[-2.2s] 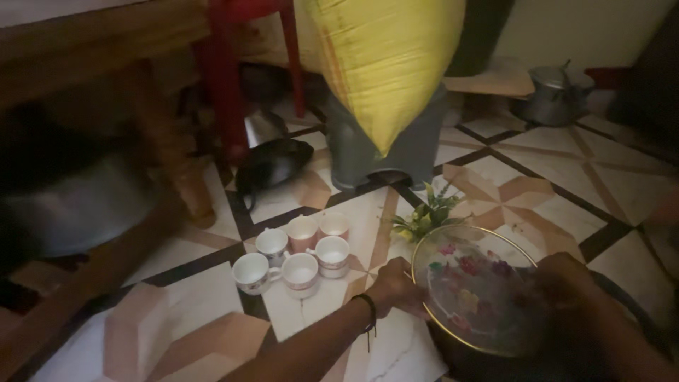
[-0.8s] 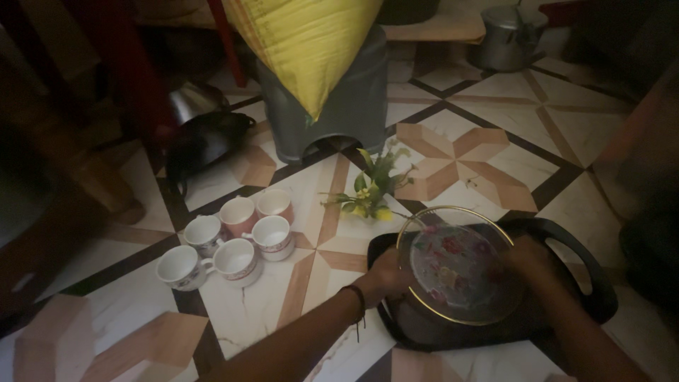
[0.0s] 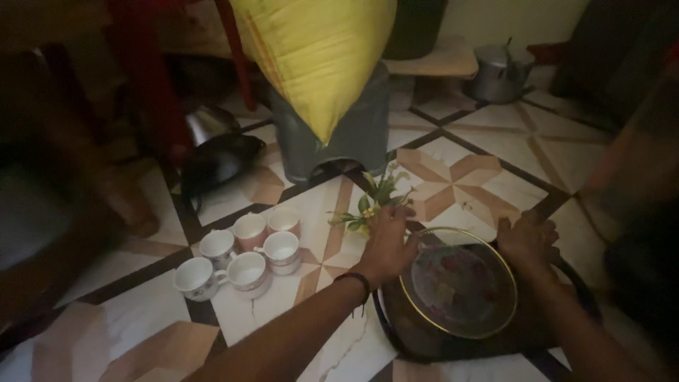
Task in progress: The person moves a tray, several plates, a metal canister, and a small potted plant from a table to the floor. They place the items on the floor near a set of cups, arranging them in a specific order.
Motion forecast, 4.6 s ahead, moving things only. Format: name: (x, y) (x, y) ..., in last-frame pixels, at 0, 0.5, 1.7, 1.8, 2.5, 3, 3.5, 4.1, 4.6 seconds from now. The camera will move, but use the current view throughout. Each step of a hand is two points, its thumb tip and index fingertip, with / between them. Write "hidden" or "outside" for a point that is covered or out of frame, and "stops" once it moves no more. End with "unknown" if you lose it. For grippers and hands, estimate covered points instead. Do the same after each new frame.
left hand: (416, 236)/(411, 215) (385, 185)/(374, 162) (167, 93)/(145, 64) (132, 75)/(105, 45) outside outside outside outside outside
right hand: (502, 222)/(528, 216) (487, 179)/(520, 170) (297, 94)/(329, 76) (271, 92)/(304, 75) (73, 24)/(117, 2) outside outside outside outside

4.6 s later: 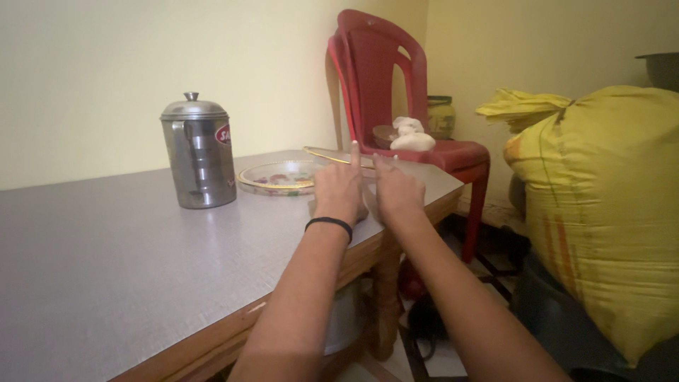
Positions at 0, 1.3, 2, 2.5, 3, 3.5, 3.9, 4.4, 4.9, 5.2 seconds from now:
clear gold-rimmed plate with blue and pink roses: (352, 162) (362, 162) (375, 166) (374, 161) (363, 147) (343, 140) (343, 148) (356, 151) (361, 150) (367, 147)
left hand: (353, 199)/(351, 140) (363, 195)/(349, 162) (359, 181)/(360, 173) (364, 167)/(352, 159) (340, 160)/(306, 144) (333, 168)/(298, 157) (336, 171)/(294, 165) (330, 176)/(296, 162) (337, 173)/(303, 160) (334, 171)/(302, 154)
right hand: (387, 181)/(378, 156) (377, 181)/(372, 162) (380, 184)/(378, 176) (365, 183)/(364, 159) (362, 189)/(351, 168) (369, 187)/(372, 129) (391, 156)/(406, 148) (398, 174)/(416, 166) (398, 171)/(415, 165) (404, 172)/(418, 166)

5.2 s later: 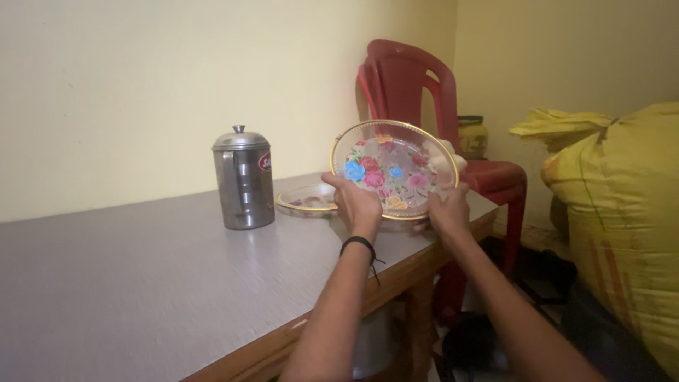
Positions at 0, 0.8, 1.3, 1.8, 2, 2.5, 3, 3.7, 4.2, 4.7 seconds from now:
clear gold-rimmed plate with blue and pink roses: (395, 170) (460, 182) (561, 208) outside outside outside outside outside outside outside
left hand: (363, 193)/(333, 177) (416, 209)/(384, 188) (498, 234)/(458, 211) (609, 285)/(545, 244) (647, 310)/(587, 264) outside outside outside outside outside
right hand: (433, 193)/(447, 188) (499, 203)/(517, 201) (609, 237)/(634, 230) outside outside outside outside outside outside outside

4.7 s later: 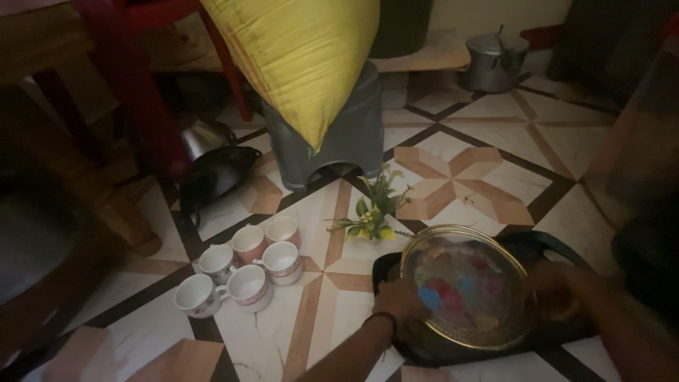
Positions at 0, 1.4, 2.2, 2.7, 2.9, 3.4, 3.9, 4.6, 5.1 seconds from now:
left hand: (427, 315)/(413, 297) (423, 286)/(407, 282) (414, 270)/(398, 262) (406, 245)/(382, 215) (382, 220)/(367, 194) (296, 160)/(264, 103) (169, 122)/(119, 47) outside outside
right hand: (519, 294)/(525, 298) (514, 291)/(530, 281) (505, 274)/(518, 249) (502, 227)/(520, 201) (495, 212)/(518, 184) (454, 160)/(486, 123) (370, 126)/(396, 87) (173, 66)/(189, 19) outside

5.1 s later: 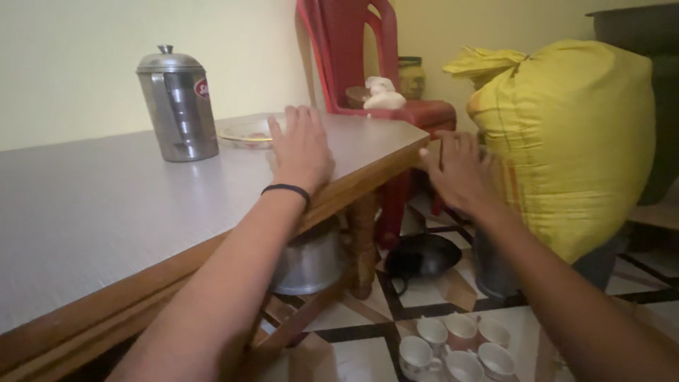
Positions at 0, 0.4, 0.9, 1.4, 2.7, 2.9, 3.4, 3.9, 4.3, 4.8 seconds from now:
clear gold-rimmed plate with purple and yellow flowers: (258, 131) (258, 131) (271, 135) (273, 136) (307, 130) (309, 129) (308, 98) (304, 96) (313, 98) (309, 111)
left hand: (318, 147)/(311, 116) (281, 156)/(272, 129) (285, 157)/(281, 130) (296, 162)/(281, 135) (281, 115)/(271, 113) (287, 119)/(267, 107) (296, 136)/(263, 123) (284, 137)/(254, 120) (282, 119)/(270, 118) (269, 100)/(260, 111)
right hand: (424, 153)/(441, 136) (345, 136)/(354, 134) (317, 135)/(336, 116) (307, 147)/(318, 117) (314, 148)/(339, 112) (318, 146)/(345, 107) (326, 134)/(346, 108) (335, 139)/(356, 114) (334, 148)/(370, 122) (346, 131)/(374, 132)

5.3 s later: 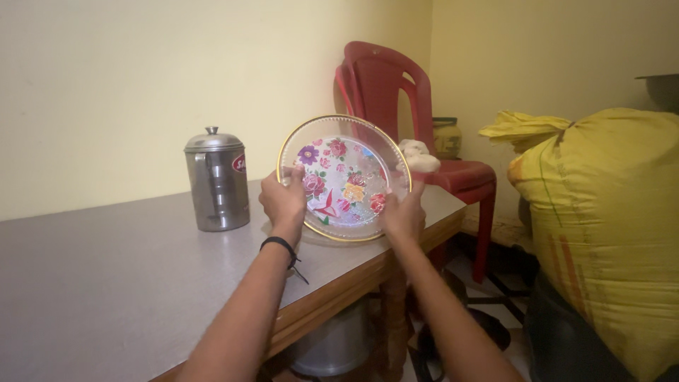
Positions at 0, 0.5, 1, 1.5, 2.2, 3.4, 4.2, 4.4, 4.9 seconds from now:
clear gold-rimmed plate with purple and yellow flowers: (344, 177) (359, 180) (412, 188) (504, 202) (669, 217) outside outside outside outside
left hand: (300, 169)/(296, 175) (314, 170)/(294, 158) (361, 180)/(340, 157) (445, 192)/(418, 168) (584, 205)/(550, 193) outside/(656, 317) outside outside outside
right hand: (389, 194)/(413, 182) (407, 197)/(422, 188) (464, 206)/(480, 196) (572, 221)/(592, 211) outside outside outside outside outside

